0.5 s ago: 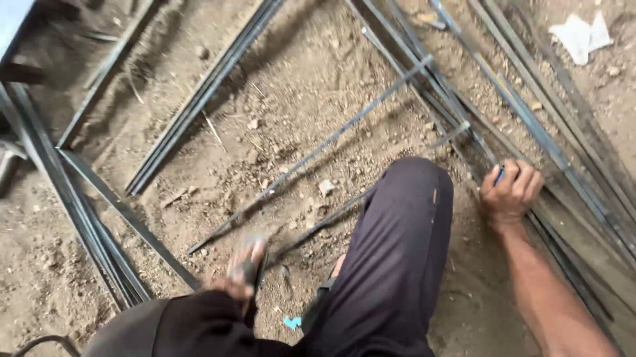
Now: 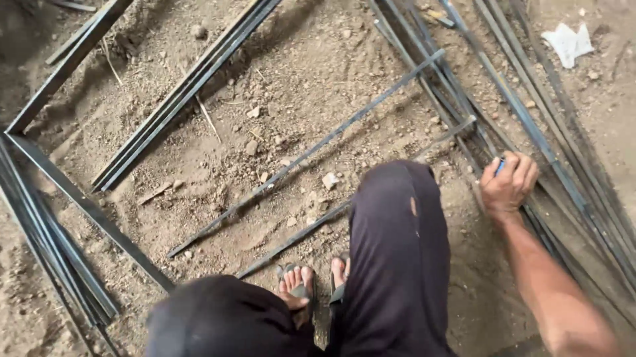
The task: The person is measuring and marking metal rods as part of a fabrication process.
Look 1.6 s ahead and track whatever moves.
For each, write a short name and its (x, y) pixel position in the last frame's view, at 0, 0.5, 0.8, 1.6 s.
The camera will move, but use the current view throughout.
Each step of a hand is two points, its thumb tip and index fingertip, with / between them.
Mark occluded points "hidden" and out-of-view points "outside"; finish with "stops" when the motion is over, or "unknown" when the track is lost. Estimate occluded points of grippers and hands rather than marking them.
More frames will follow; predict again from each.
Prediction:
left hand: (238, 186)/(233, 189) (274, 136)/(271, 138) (320, 79)/(305, 51) (318, 80)/(307, 50)
right hand: (497, 159)/(506, 156) (496, 161)/(512, 157) (587, 203)/(619, 200) unknown

